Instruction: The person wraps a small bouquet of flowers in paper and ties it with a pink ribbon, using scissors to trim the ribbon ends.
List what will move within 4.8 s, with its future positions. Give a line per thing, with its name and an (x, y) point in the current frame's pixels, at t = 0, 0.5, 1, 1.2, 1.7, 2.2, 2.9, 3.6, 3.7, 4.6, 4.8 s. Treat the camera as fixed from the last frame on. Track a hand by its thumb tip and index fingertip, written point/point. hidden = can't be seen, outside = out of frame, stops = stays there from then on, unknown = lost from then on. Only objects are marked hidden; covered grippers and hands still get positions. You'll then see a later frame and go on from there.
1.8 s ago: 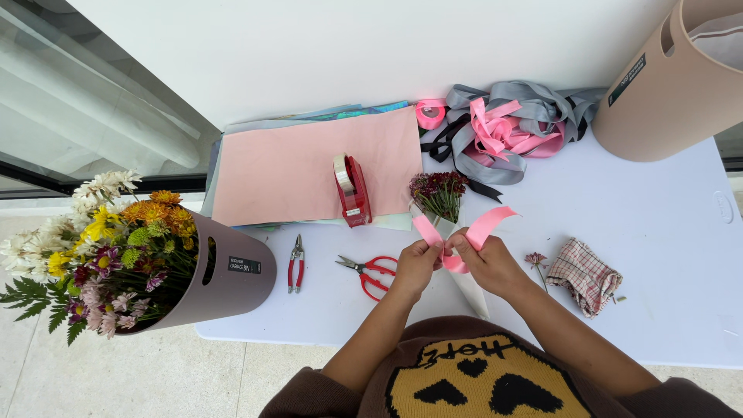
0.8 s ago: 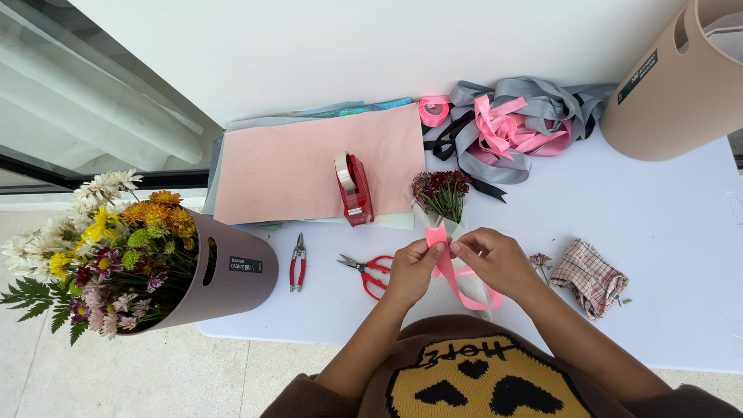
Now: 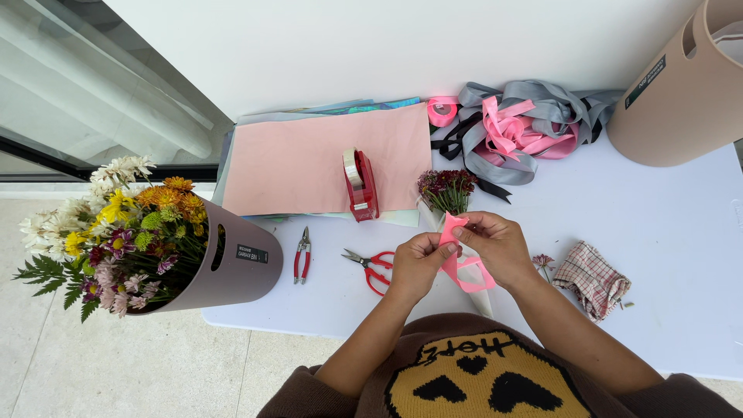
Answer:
length of pink ribbon: (457, 252) (455, 251) (460, 250) (461, 250) (459, 247) (429, 228) (327, 240) (323, 227) (325, 226) (375, 182) (397, 189)
red-handled scissors: (371, 267) (371, 267) (371, 267) (371, 267) (371, 267) (371, 267) (371, 267) (372, 267) (371, 266) (426, 274) (437, 269)
left hand: (459, 244)/(456, 243) (446, 231)/(442, 222) (449, 245)/(443, 242) (457, 243)/(448, 241) (451, 238)/(434, 223) (419, 239)/(447, 254) (332, 243)/(335, 244) (322, 227)/(320, 237) (324, 225)/(322, 235) (380, 189)/(376, 205) (402, 199)/(396, 211)
right hand: (454, 232)/(454, 222) (450, 238)/(457, 217) (464, 223)/(461, 221) (464, 224)/(462, 224) (470, 216)/(459, 219) (426, 224)/(431, 214) (349, 239)/(355, 238) (375, 278)/(383, 264) (371, 284)/(381, 262) (435, 303)/(402, 272) (445, 293)/(415, 273)

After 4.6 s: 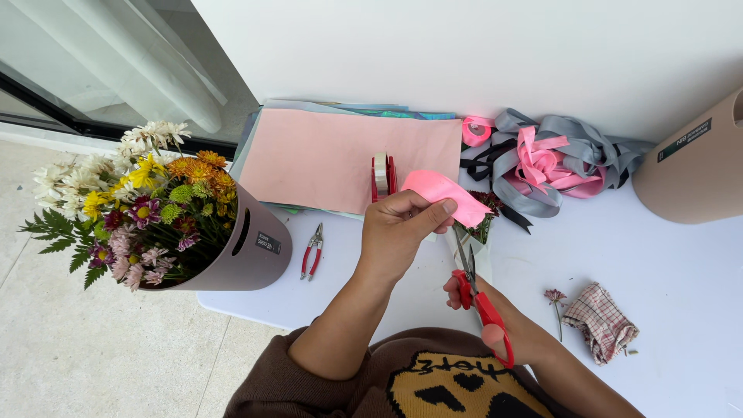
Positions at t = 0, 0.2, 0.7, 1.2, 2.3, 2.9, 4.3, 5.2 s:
length of pink ribbon: (447, 195) (471, 206) (473, 216) (480, 224) (485, 230) (477, 230) (453, 264) (451, 266)
red-handled scissors: (477, 296) (498, 295) (501, 292) (504, 298) (506, 298) (502, 300) (497, 316) (499, 319)
left hand: (451, 203)/(443, 218) (475, 217)/(465, 228) (477, 227)/(466, 236) (480, 232)/(473, 243) (487, 236)/(478, 248) (479, 236)/(472, 246) (454, 266)/(450, 266) (451, 263)/(446, 266)
right hand: (495, 330)/(445, 289) (517, 324)/(464, 293) (515, 312)/(471, 296) (506, 310)/(483, 315) (511, 306)/(483, 317) (510, 310)/(480, 318) (501, 328)/(499, 339) (493, 329)/(508, 341)

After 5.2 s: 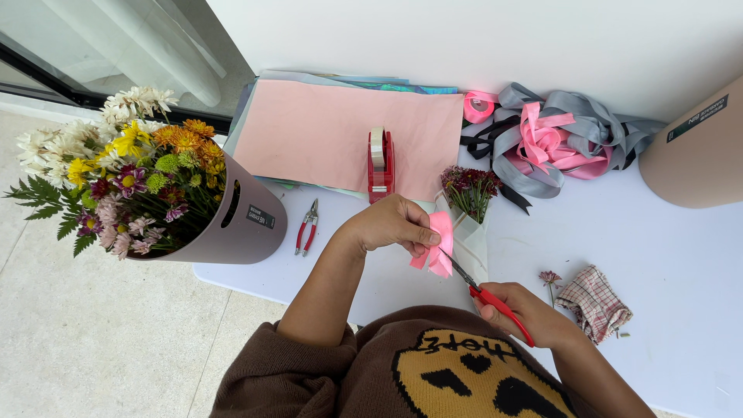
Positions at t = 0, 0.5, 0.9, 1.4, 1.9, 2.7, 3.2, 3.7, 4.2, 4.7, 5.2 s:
length of pink ribbon: (439, 243) (442, 242) (440, 243) (441, 242) (439, 244) (440, 232) (453, 235) (459, 245) (458, 244) (464, 218) (469, 234)
red-handled scissors: (485, 297) (486, 296) (483, 295) (483, 294) (483, 295) (484, 291) (506, 239) (505, 234) (519, 236) stops
left hand: (440, 240)/(434, 243) (440, 244)/(435, 248) (440, 243)/(437, 245) (438, 244)/(433, 247) (437, 243)/(432, 245) (438, 236)/(432, 237) (453, 244)/(445, 239) (455, 248)/(457, 236) (454, 247)/(458, 234) (450, 227)/(451, 220) (463, 224)/(468, 227)
right hand: (478, 307)/(494, 320) (486, 308)/(492, 320) (481, 305)/(492, 319) (477, 303)/(491, 320) (476, 305)/(493, 318) (488, 300)/(485, 314) (466, 258)/(478, 245) (467, 253)/(477, 236) (485, 248)/(489, 243) (470, 257)/(490, 230) (465, 252)/(481, 234)

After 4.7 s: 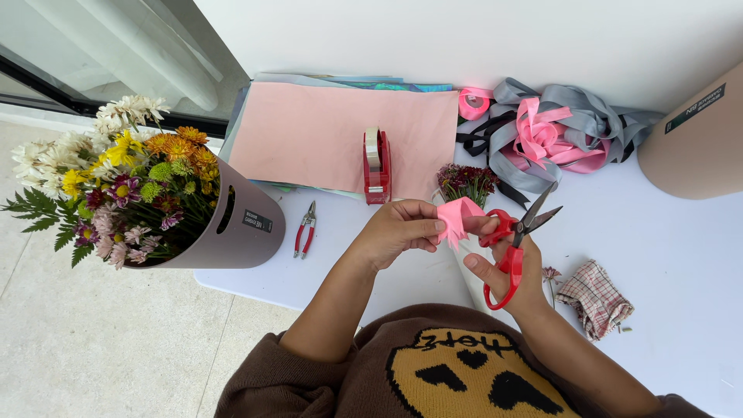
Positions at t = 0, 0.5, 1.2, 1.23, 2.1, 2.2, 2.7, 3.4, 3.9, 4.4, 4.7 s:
length of pink ribbon: (457, 217) (463, 233) (463, 223) (462, 221) (470, 215) (467, 211) (468, 222) (456, 266) (460, 245) (471, 236) (476, 224)
red-handled scissors: (513, 242) (511, 237) (514, 253) (513, 253) (513, 279) (511, 279) (507, 278) (509, 277) (498, 278) stops
left hand: (443, 227)/(445, 220) (456, 223)/(462, 226) (460, 221)/(456, 226) (460, 221)/(455, 226) (442, 220)/(437, 228) (446, 224)/(439, 230) (450, 228)/(415, 241) (453, 234)/(421, 245) (457, 238)/(441, 248) (459, 245)/(450, 247) (459, 247)/(451, 246)
right hand: (464, 256)/(485, 229) (460, 251)/(476, 233) (473, 258)/(488, 246) (474, 258)/(489, 246) (503, 305)/(526, 295) (496, 306)/(525, 293) (490, 316)/(509, 277) (491, 309)/(519, 286) (482, 309)/(509, 291) (481, 303)/(519, 290) (481, 304)/(520, 295)

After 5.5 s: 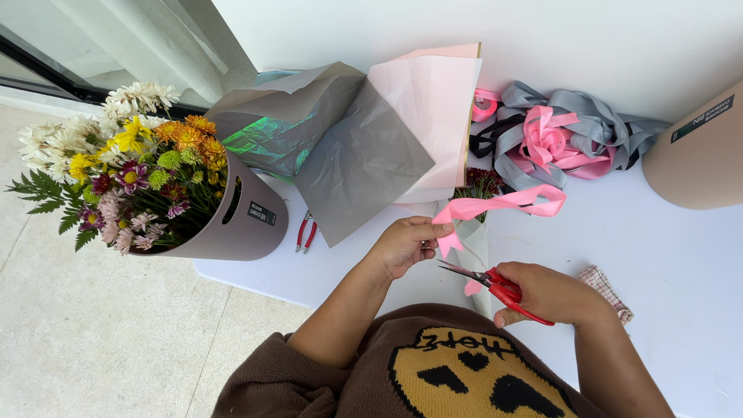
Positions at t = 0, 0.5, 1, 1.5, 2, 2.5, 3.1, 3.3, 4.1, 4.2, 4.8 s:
length of pink ribbon: (489, 207) (437, 217) (413, 234) (379, 223) (369, 226) (439, 241) (484, 264) (476, 264) (481, 276) (483, 278) (481, 256)
red-handled scissors: (496, 286) (429, 283) (407, 291) (365, 274) (349, 254) stops
left hand: (453, 227)/(443, 233) (408, 223)/(397, 233) (390, 222)/(384, 237) (367, 223)/(362, 233) (345, 223)/(334, 247) (439, 246)/(429, 265) (379, 230)/(391, 233) (403, 247)/(412, 262) (464, 277)/(462, 282) (464, 276)/(458, 283) (440, 255)/(438, 257)
right hand: (489, 325)/(498, 292) (431, 298)/(442, 292) (427, 304)/(428, 296) (366, 285)/(378, 276) (353, 264)/(350, 270) (457, 245)/(453, 244) (585, 299)/(582, 293) (544, 284)/(544, 278) (516, 274)/(510, 275) (543, 280)/(539, 281) (550, 268)/(551, 267)

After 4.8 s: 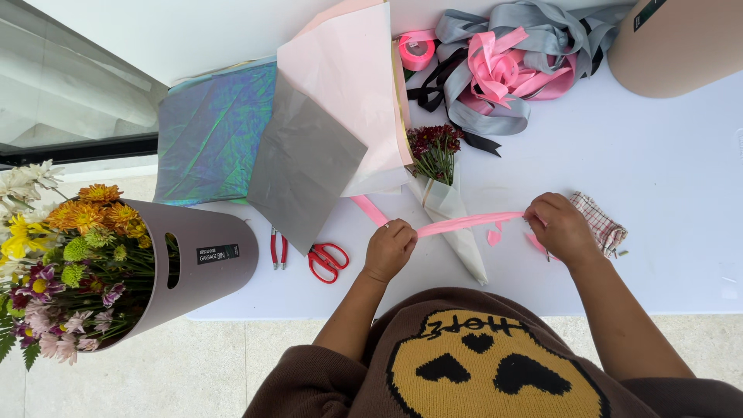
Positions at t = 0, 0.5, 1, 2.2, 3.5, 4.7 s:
length of pink ribbon: (455, 224) (463, 246) (460, 261) (462, 242) (518, 257) (518, 257)
small bouquet wrapped in white paper: (443, 200) (443, 200) (443, 201) (488, 167) (455, 208) (459, 211)
left hand: (413, 236)/(411, 240) (424, 252)/(432, 246) (432, 266)/(440, 261) (449, 244)/(450, 227) (448, 232)/(440, 234) (459, 242)/(450, 240)
right hand: (529, 216)/(529, 215) (517, 253)/(516, 254) (443, 224)/(463, 211) (491, 195)/(500, 192) (472, 218)/(475, 224) (460, 243)/(477, 242)

